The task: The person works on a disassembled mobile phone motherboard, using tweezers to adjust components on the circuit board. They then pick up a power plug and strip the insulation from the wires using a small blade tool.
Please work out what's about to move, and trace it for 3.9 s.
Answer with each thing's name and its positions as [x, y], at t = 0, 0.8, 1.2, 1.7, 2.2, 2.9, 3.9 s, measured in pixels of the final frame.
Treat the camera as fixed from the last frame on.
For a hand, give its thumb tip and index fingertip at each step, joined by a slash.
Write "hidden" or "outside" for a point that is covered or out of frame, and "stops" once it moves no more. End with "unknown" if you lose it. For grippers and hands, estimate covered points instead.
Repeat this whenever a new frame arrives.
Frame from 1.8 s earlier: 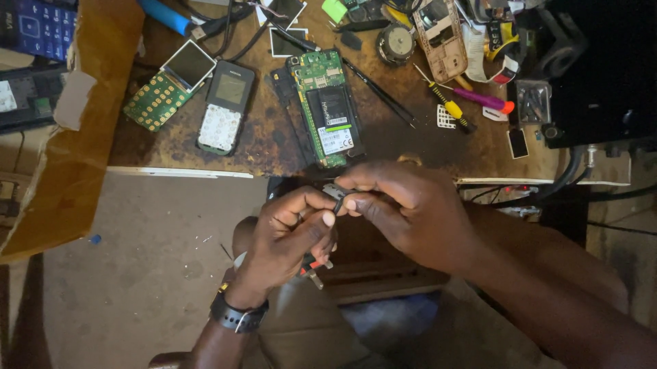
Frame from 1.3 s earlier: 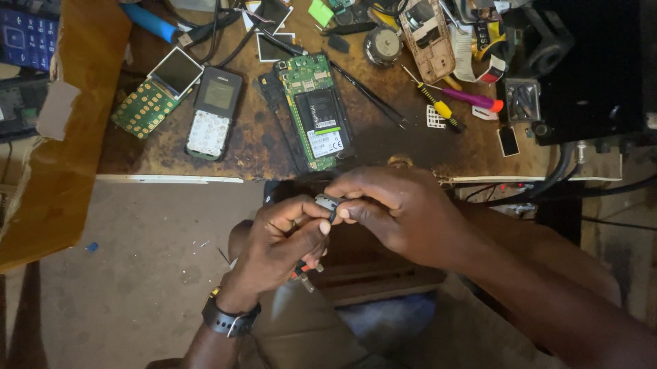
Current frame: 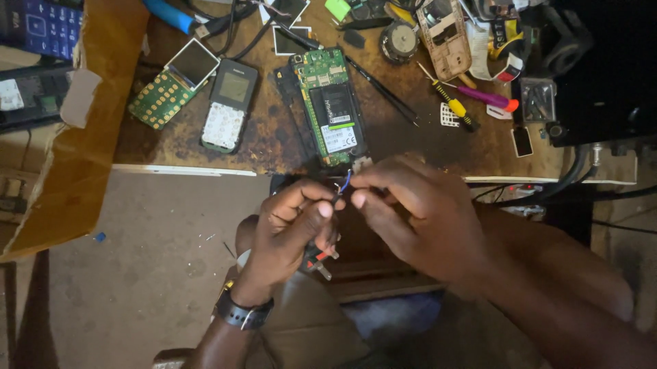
power plug with short black cord and blue wire: [316, 256] [314, 258] [317, 254] [340, 208] [339, 205] [339, 210] [337, 210]
razor blade: [361, 164] [339, 188] [360, 170] [357, 176] [348, 191] [350, 194] [343, 185]
left hand: [327, 208]/[335, 208] [327, 219]/[330, 224] [336, 220]/[339, 222] [336, 217]/[342, 211] [344, 229]/[339, 203] [347, 228]/[330, 238] [327, 213]/[330, 229]
right hand: [358, 197]/[355, 185] [337, 221]/[340, 213] [363, 197]/[354, 190] [356, 198]/[352, 196] [350, 212]/[347, 213] [350, 213]/[348, 220] [355, 192]/[350, 197]

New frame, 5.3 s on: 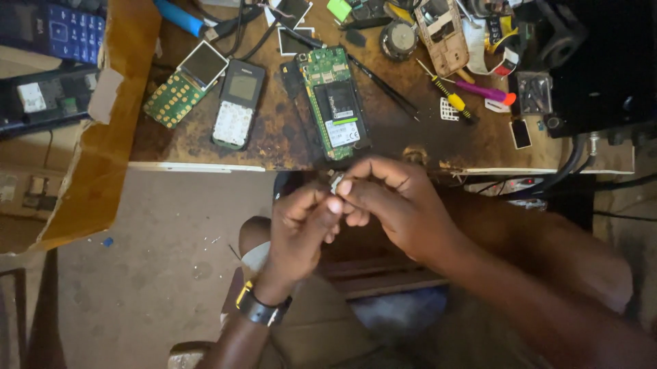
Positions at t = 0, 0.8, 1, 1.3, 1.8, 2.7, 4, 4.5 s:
power plug with short black cord and blue wire: [335, 194] [331, 191] [332, 193] [333, 190] [336, 192] [329, 195] hidden [352, 259]
razor blade: [336, 181] [433, 84] [490, 56] [465, 85] [438, 117] [461, 120] stops
left hand: [337, 203]/[341, 216] [328, 198]/[326, 229] [327, 199]/[328, 228] [326, 198]/[329, 223] [330, 199]/[334, 225] [324, 197]/[328, 223] [349, 243]/[357, 253] [340, 260]/[330, 286]
right hand: [344, 187]/[343, 199] [429, 105]/[430, 74] [484, 72]/[485, 54] [474, 89]/[469, 89] [438, 116]/[444, 105] [338, 197]/[333, 206] [356, 241]/[353, 254] [370, 238]/[355, 251]

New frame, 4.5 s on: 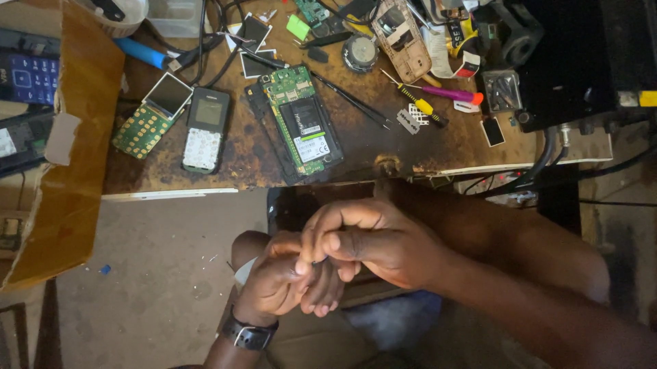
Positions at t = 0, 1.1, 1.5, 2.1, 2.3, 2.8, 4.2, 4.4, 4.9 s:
power plug with short black cord and blue wire: [317, 263] [322, 237] [328, 232] [335, 224] [338, 232] hidden [318, 223] [322, 213] [333, 187]
left hand: [308, 265]/[302, 293] [310, 246]/[308, 276] [311, 232]/[320, 243] [317, 225]/[341, 231] [318, 225]/[339, 225] [331, 231]/[339, 246] [314, 232]/[329, 241] [327, 230]/[344, 228] [330, 231]/[351, 225]
right hand: [328, 242]/[318, 256] [354, 197]/[349, 212] [326, 225]/[323, 238] [349, 196]/[342, 225] [350, 193]/[347, 221] [334, 217]/[337, 242] [321, 228]/[321, 237] [319, 234]/[314, 238] [320, 239]/[307, 242]

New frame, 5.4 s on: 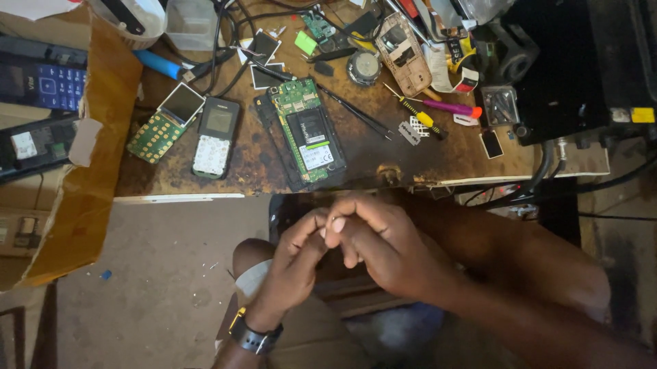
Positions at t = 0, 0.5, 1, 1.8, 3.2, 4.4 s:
power plug with short black cord and blue wire: [337, 214] [335, 228] [334, 241] hidden [340, 247] [320, 248]
left hand: [328, 229]/[340, 240] [334, 234]/[351, 244] [332, 235]/[342, 248] [340, 246]/[349, 258] [341, 249]/[340, 272] [334, 234]/[342, 236]
right hand: [340, 217]/[334, 238] [338, 220]/[333, 233] [340, 224]/[331, 232] [344, 223]/[336, 235] [350, 213]/[344, 225] [350, 223]/[345, 227]

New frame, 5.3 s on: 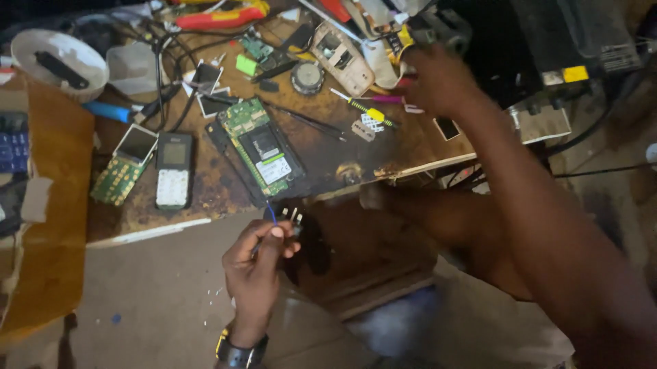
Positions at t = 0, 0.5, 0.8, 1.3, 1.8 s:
white squeeze tube with red and black label: [385, 68] [427, 26] [422, 34] [404, 48] [421, 3]
right hand: [402, 91]/[402, 60] [452, 20]/outside [455, 30]/[452, 31] [411, 70]/[422, 40] outside

